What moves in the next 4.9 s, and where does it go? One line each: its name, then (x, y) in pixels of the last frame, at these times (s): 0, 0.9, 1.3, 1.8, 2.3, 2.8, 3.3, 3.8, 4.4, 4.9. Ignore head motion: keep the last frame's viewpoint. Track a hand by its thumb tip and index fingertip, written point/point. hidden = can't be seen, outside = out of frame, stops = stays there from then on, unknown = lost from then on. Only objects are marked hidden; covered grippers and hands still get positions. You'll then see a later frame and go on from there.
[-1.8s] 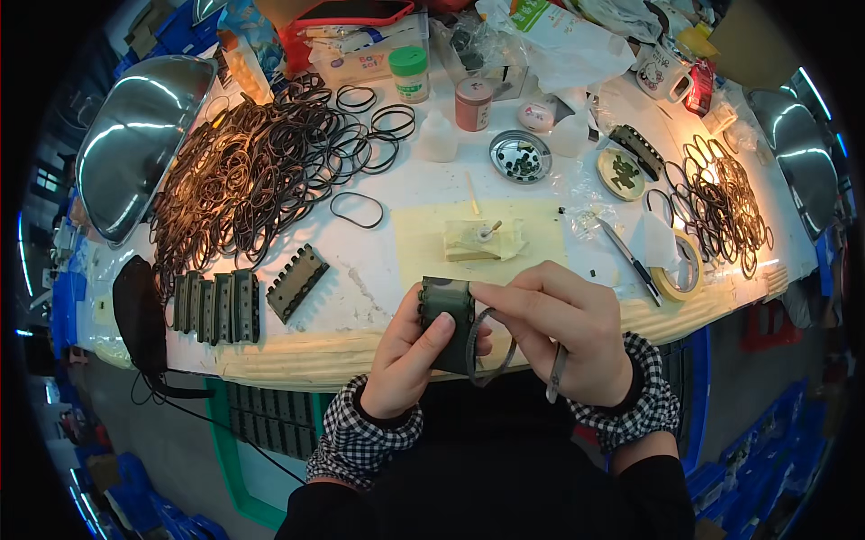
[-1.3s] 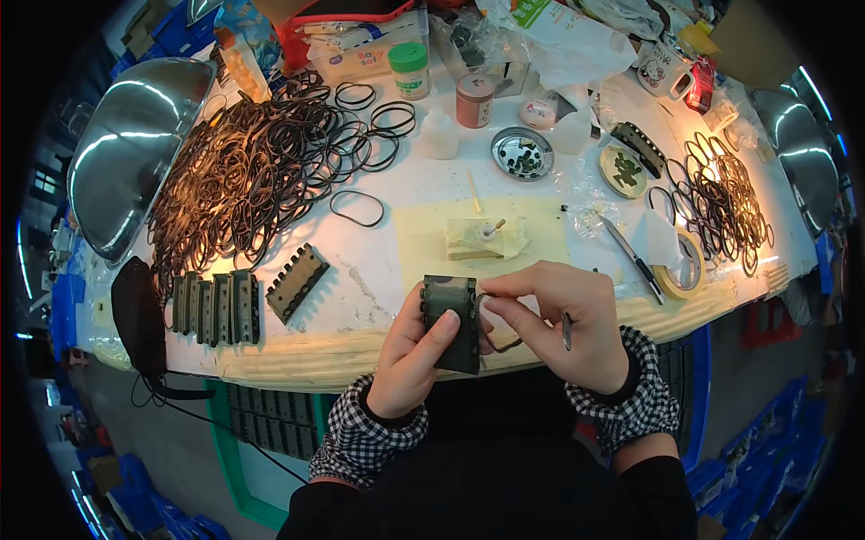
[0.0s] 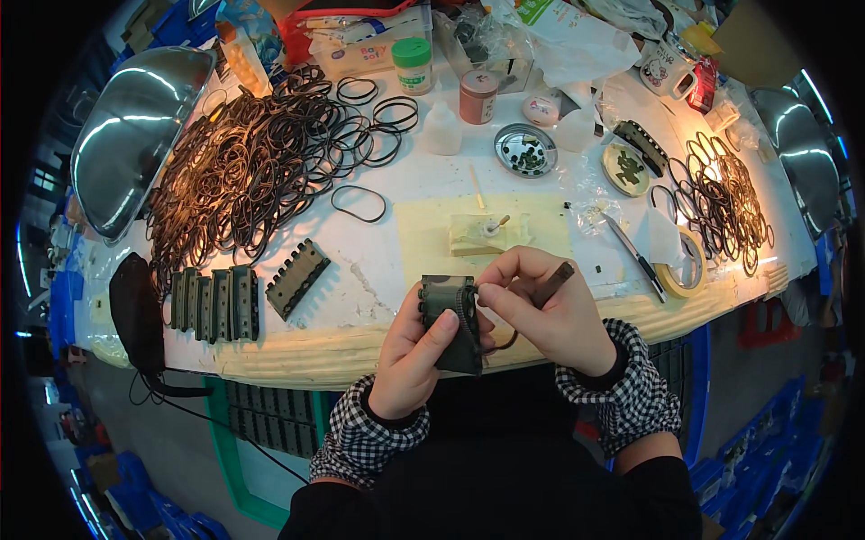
green camouflage toy tank chassis: (451, 321) (455, 324) (459, 322) (460, 323) (456, 318) (455, 317) (433, 309) (447, 327) (452, 330) (443, 328)
black rubber track loop: (489, 324) (484, 325) (487, 324) (485, 323) (456, 311) (459, 309) (455, 308) (469, 316) (473, 311) (475, 312)
metal tweezers: (543, 289) (536, 312) (543, 306) (538, 316) (550, 339) (544, 350) (552, 335) (539, 332) (541, 334) (540, 346)
left hand: (445, 316)/(462, 288) (453, 317)/(465, 287) (451, 317)/(468, 284) (459, 321)/(469, 289) (443, 313)/(461, 278) (443, 317)/(454, 281) (451, 318)/(442, 277) (454, 311)/(466, 282) (455, 313)/(459, 281) (461, 321)/(463, 290)
right hand: (485, 292)/(485, 291) (493, 302)/(495, 301) (491, 296)/(490, 297) (498, 304)/(501, 307) (490, 308)/(484, 293) (485, 307)/(474, 284) (492, 310)/(480, 278) (476, 325)/(487, 321) (480, 318)/(485, 318) (479, 327)/(487, 325)

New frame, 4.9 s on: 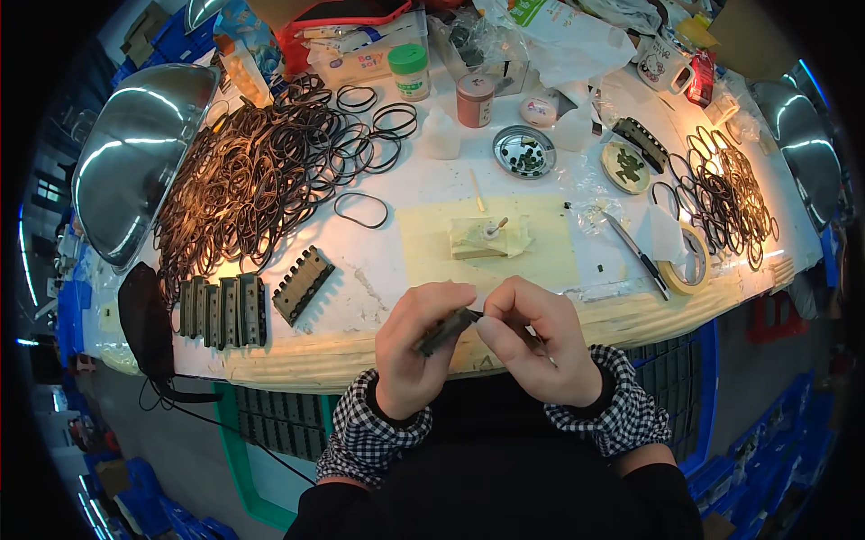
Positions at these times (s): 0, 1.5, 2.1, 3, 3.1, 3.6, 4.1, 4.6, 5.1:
green camouflage toy tank chassis: (445, 331) (472, 335) (466, 332) (438, 321) (439, 322) (442, 319) (443, 327) (436, 325) (456, 340)
black rubber track loop: (476, 315) (491, 312) (489, 313) (434, 321) (435, 322) (431, 303) (435, 327) (440, 322) (476, 317)
metal tweezers: (541, 347) (556, 335) (558, 334) (523, 379) (522, 382) (538, 372) (516, 397) (531, 389) (561, 351)
left hand: (463, 324)/(464, 294) (463, 319)/(473, 285) (462, 318)/(473, 283) (443, 328)/(459, 279) (443, 331)/(459, 282) (438, 329)/(458, 284) (433, 326)/(459, 275) (436, 331)/(455, 278) (464, 320)/(473, 288)
right hand: (480, 329)/(488, 327) (500, 316)/(497, 309) (501, 315)/(501, 313) (487, 327)/(472, 300) (490, 331)/(471, 299) (482, 337)/(468, 301) (493, 351)/(466, 306) (482, 337)/(476, 300) (486, 331)/(495, 319)

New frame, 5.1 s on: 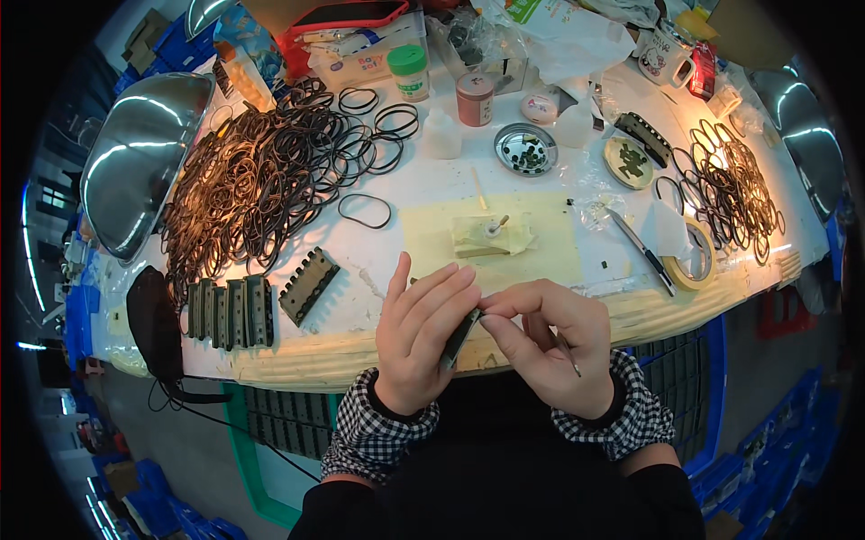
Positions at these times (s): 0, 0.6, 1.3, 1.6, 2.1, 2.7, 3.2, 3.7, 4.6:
green camouflage toy tank chassis: (459, 337) (454, 340) (451, 341) (427, 328) (436, 321) (437, 323) (440, 330) (441, 329) (431, 324)
black rubber track loop: (478, 315) (477, 320) (480, 327) (456, 338) (435, 329) (434, 330) (432, 334) (432, 333) (461, 321)
metal tweezers: (564, 348) (558, 336) (564, 355) (547, 389) (542, 386) (528, 391) (540, 385) (535, 389) (526, 376)
left hand: (467, 318)/(475, 286) (448, 309)/(468, 288) (468, 318)/(473, 291) (464, 330)/(454, 293) (444, 336)/(453, 289) (445, 338)/(446, 290) (445, 347)/(446, 288) (445, 347)/(451, 290) (457, 330)/(454, 295)
right hand: (488, 328)/(497, 317) (484, 334)/(494, 326) (494, 347)/(499, 338) (470, 362)/(481, 341) (480, 330)/(479, 305) (481, 337)/(465, 301) (483, 339)/(465, 310) (484, 336)/(466, 307) (463, 348)/(482, 345)

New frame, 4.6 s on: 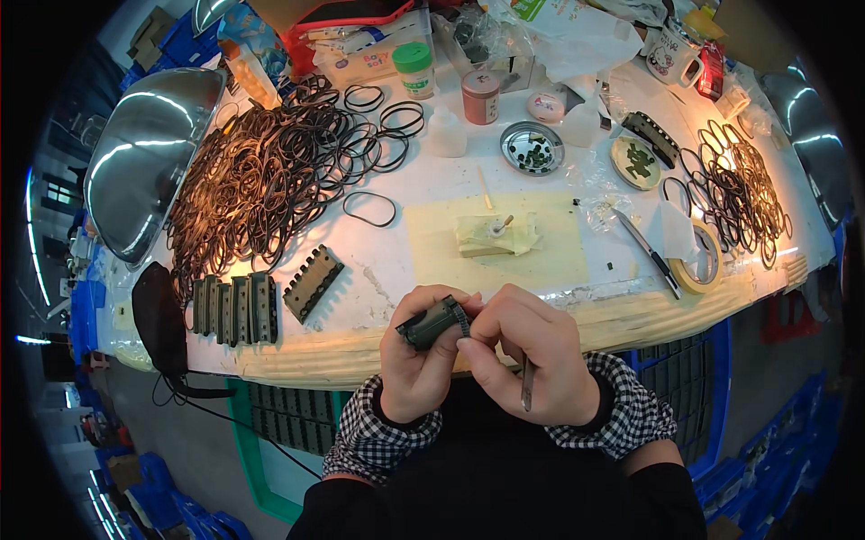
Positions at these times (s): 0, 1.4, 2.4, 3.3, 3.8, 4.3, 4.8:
green camouflage toy tank chassis: (432, 324) (453, 321) (457, 321) (452, 315) (448, 311) (448, 313) (433, 319)
black rubber track loop: (462, 321) (478, 308) (487, 324) (492, 331) (483, 322) (477, 313) (463, 328)
metal tweezers: (527, 378) (544, 336) (548, 319) (561, 298) (551, 319) (545, 332) (515, 375)
left hand: (459, 331)/(456, 295) (474, 320)/(471, 297) (471, 315)/(472, 290) (472, 327)/(477, 287) (468, 317)/(465, 283) (469, 322)/(468, 289) (449, 325)/(463, 305)
right hand: (464, 349)/(483, 346) (482, 325)/(494, 324) (487, 305)/(491, 310) (497, 285)/(492, 282) (483, 310)/(490, 314) (481, 323)/(493, 328) (461, 340)/(476, 340)

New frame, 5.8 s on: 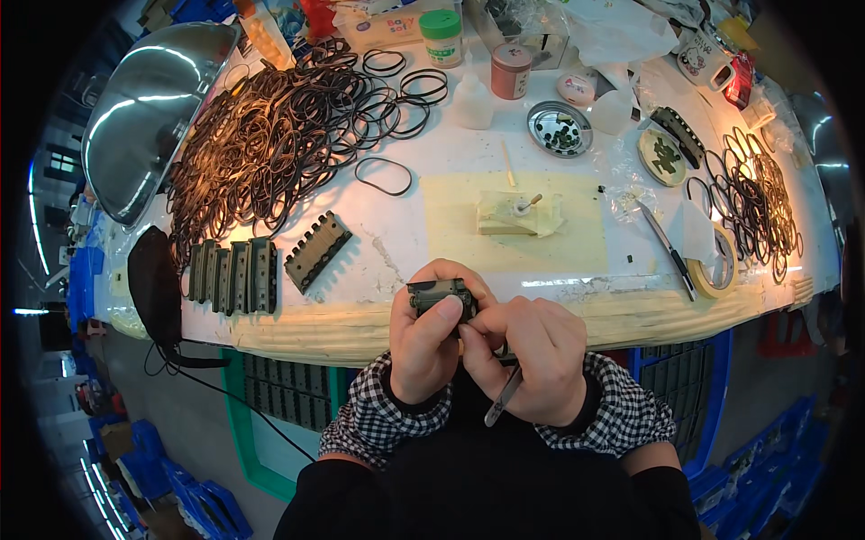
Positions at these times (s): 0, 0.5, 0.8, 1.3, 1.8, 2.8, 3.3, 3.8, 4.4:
green camouflage toy tank chassis: (441, 298) (438, 303) (437, 304) (435, 309) (454, 321) (465, 322) (479, 320) (452, 310) (448, 301)
black rubber track loop: (476, 325) (468, 322) (467, 323) (466, 326) (489, 289) (491, 288) (497, 277) (484, 303) (473, 312)
metal tweezers: (507, 391) (515, 392) (505, 400) (502, 407) (562, 339) (572, 329) (573, 321) (557, 362) (503, 407)
left hand: (448, 304)/(473, 287) (446, 305)/(470, 290) (450, 307)/(468, 296) (447, 319)/(467, 303) (477, 310)/(473, 278) (486, 302)/(484, 273) (491, 302)/(499, 277) (477, 313)/(481, 282) (451, 312)/(477, 298)
right hand: (467, 332)/(486, 329) (465, 333)/(484, 332) (462, 335)/(482, 338) (462, 339)/(479, 342) (487, 316)/(497, 311) (502, 310)/(507, 307) (510, 307)/(514, 302) (493, 326)/(506, 317) (469, 339)/(485, 332)

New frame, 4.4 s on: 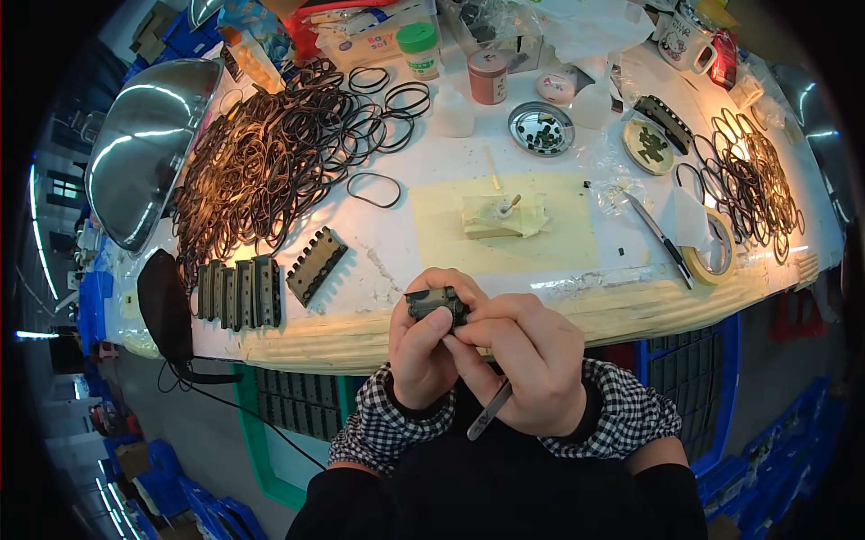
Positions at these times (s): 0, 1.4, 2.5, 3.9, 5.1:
green camouflage toy tank chassis: (435, 305) (456, 318) (446, 300) (449, 299) (426, 297)
black rubber track loop: (459, 315) (462, 326) (455, 303) (460, 302) (443, 295)
metal tweezers: (493, 405) (535, 424) (545, 379) (530, 394) (531, 333)
left hand: (438, 315)/(464, 300) (425, 277)/(451, 278) (412, 262)/(434, 257) (412, 265)/(433, 254) (395, 277)/(417, 263)
right hand: (458, 340)/(471, 333) (501, 366)/(494, 367) (492, 346)/(490, 331) (507, 350)/(502, 340) (488, 334)/(500, 322)

